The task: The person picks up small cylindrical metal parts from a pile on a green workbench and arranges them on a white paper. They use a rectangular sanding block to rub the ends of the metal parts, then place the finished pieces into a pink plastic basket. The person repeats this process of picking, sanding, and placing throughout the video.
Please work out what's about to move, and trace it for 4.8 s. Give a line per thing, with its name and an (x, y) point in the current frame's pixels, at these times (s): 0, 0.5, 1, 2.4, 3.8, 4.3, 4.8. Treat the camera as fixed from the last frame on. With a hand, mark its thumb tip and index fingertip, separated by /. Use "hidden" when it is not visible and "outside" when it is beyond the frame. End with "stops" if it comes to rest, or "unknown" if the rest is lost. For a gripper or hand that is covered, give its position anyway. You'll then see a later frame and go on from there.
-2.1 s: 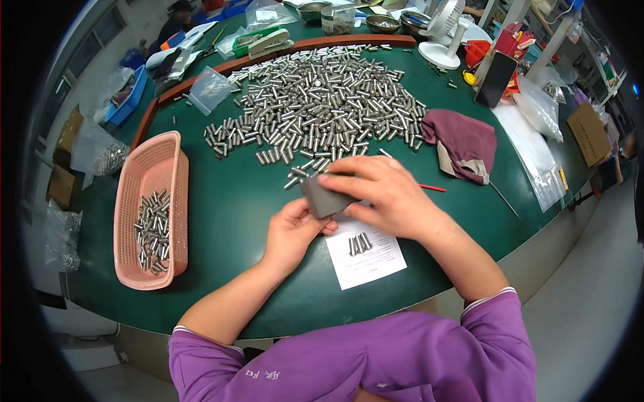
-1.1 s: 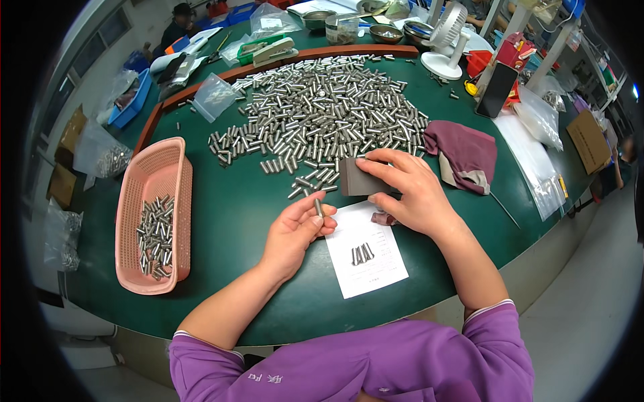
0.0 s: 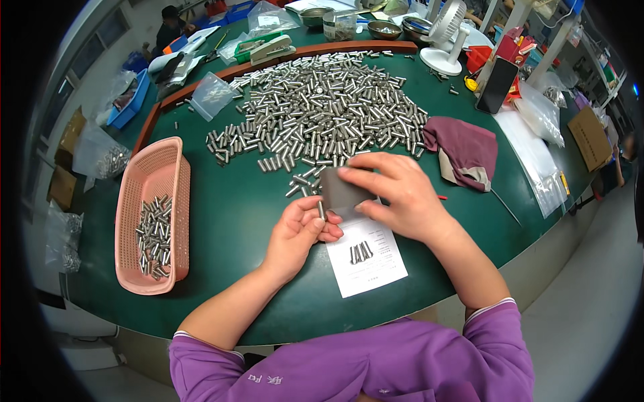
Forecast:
gray sanding block: (347, 188) (371, 164) (355, 176) (363, 175) (369, 174) stops
small metal cylinder: (322, 211) (317, 208) (320, 213) (316, 213) (340, 251) (342, 255) (343, 255)
small metal cylinder: (353, 255) (353, 255) (353, 255) (353, 255) (353, 255) (347, 248) (333, 232)
left hand: (321, 218)/(324, 200) (311, 213)/(322, 194) (320, 222)/(323, 198) (319, 221)/(318, 200) (334, 263)/(336, 240) (334, 258)/(331, 236) (330, 237)/(331, 221)
right hand: (366, 208)/(346, 175) (384, 183)/(369, 149) (372, 200)/(356, 164) (378, 198)/(361, 170) (375, 259)/(367, 240) (357, 256)/(354, 237) (366, 213)/(356, 183)

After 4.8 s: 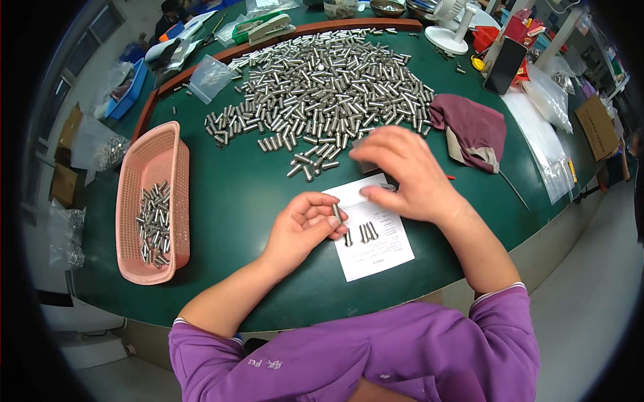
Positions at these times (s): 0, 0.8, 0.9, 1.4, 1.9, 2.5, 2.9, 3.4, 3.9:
gray sanding block: (370, 156) (321, 198) (335, 187) (352, 168) (365, 159) (360, 149) (316, 191) stops
small metal cylinder: (337, 213) (328, 206) (327, 205) (322, 200) (321, 198) (318, 192) hidden hidden hidden
left hand: (334, 219)/(335, 201) (332, 217)/(330, 200) (328, 216)/(327, 199) (324, 209)/(322, 190) (320, 203)/(319, 183) (317, 199)/(316, 176) (327, 206)/(325, 186) (322, 203)/(320, 181) (321, 201)/(321, 178)
right hand: (372, 193)/(361, 161) (349, 215)/(329, 188) (363, 203)/(344, 177) (370, 190)/(353, 166) (379, 183)/(364, 156) (381, 175)/(368, 143) (345, 211)/(325, 182) (348, 205)/(328, 177) (344, 210)/(326, 183)

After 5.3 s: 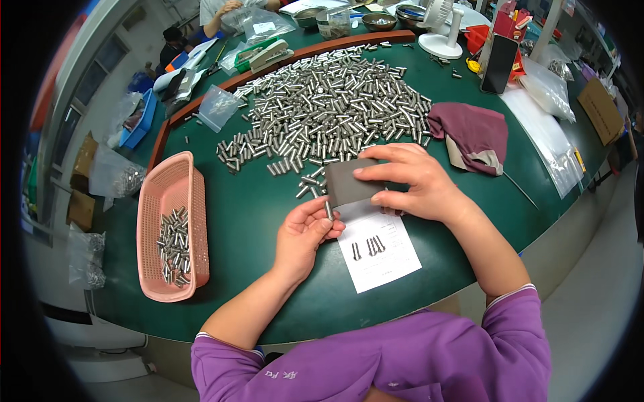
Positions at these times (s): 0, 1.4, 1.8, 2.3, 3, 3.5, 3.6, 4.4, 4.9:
gray sanding block: (355, 181) (368, 171) (368, 173) (362, 165) (330, 199) (345, 185) (330, 197) (356, 171) (351, 179)
small metal cylinder: (329, 210) (361, 249) stops
small metal cylinder: (375, 245) (358, 233) (337, 220) (326, 212) (325, 211) (324, 210) (324, 210) (321, 206) (318, 208)
left hand: (329, 218)/(329, 199) (348, 246)/(347, 225) (333, 227)/(334, 205) (326, 221)/(322, 198) (327, 217)/(325, 196) (324, 217)/(322, 191) (329, 220)/(326, 194) (320, 217)/(320, 192) (321, 218)/(321, 197)
right hand: (377, 203)/(360, 178) (367, 240)/(362, 219) (386, 189)/(374, 157) (384, 189)/(369, 150) (364, 216)/(341, 183) (374, 207)/(353, 173) (362, 217)/(338, 185) (383, 193)/(365, 163) (377, 199)/(355, 170)

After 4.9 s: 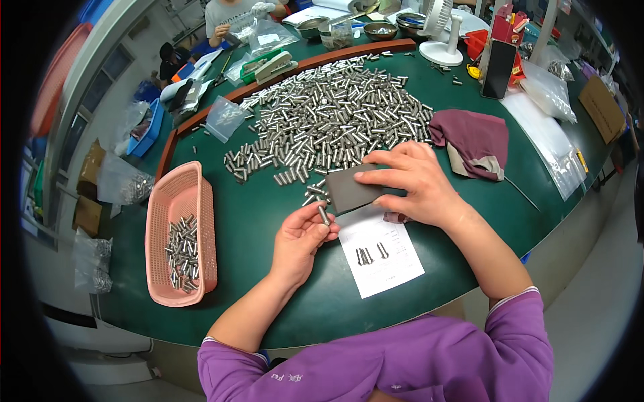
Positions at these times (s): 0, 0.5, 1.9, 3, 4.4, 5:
gray sanding block: (355, 188) (361, 181) (324, 211) (376, 167) (327, 221) (355, 197)
small metal cylinder: (324, 216) (326, 214) hidden (357, 254) (366, 253) (366, 253)
small metal cylinder: (382, 250) (382, 250) (382, 250) (377, 239) hidden (325, 221)
left hand: (326, 225)/(326, 205) (327, 224)/(325, 199) (331, 225)/(331, 203) (350, 264)/(349, 240) (337, 234)/(332, 215) (326, 231)/(324, 210)
right hand: (380, 206)/(359, 179) (386, 202)/(367, 172) (359, 226)/(335, 199) (386, 246)/(378, 230) (360, 234)/(338, 217) (380, 211)/(359, 197)

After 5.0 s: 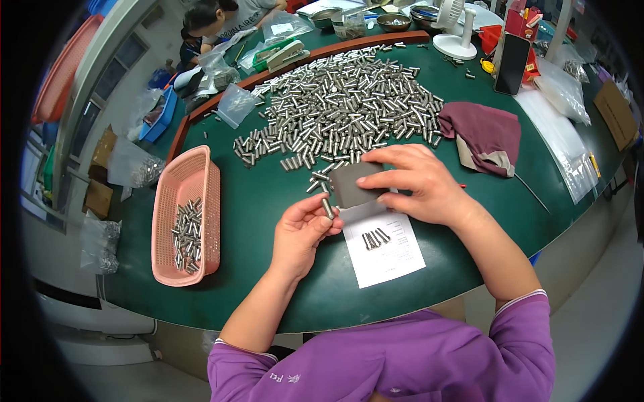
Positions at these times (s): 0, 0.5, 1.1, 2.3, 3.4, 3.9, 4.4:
gray sanding block: (358, 184) (330, 204) (348, 185) (359, 180) (356, 182) (357, 180) (363, 164)
right hand: (383, 201)/(362, 184) (359, 220)/(339, 201) (373, 204)/(353, 187) (382, 198)/(361, 183) (383, 200)/(363, 181) (380, 200)/(361, 182) (387, 188)/(370, 166)

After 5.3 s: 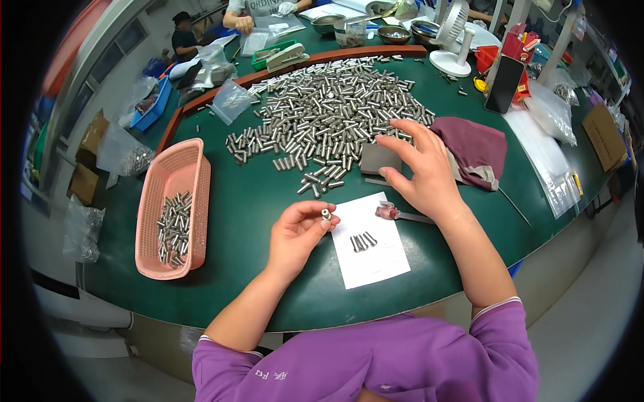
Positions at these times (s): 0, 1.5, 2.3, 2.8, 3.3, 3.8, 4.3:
small metal cylinder: (326, 214) (351, 248) (352, 246) (352, 248) (357, 253) stops
left hand: (326, 221)/(324, 207) (349, 262)/(346, 216) (352, 256)/(343, 202) (337, 248)/(356, 225) (346, 257)/(357, 233) (346, 255)/(350, 208) (346, 250)/(345, 200)
right hand: (389, 172)/(384, 144) (438, 132)/(435, 118) (378, 247)/(368, 231) (385, 232)/(372, 216) (399, 202)/(392, 192) (375, 232)/(372, 228) (427, 158)/(439, 131)

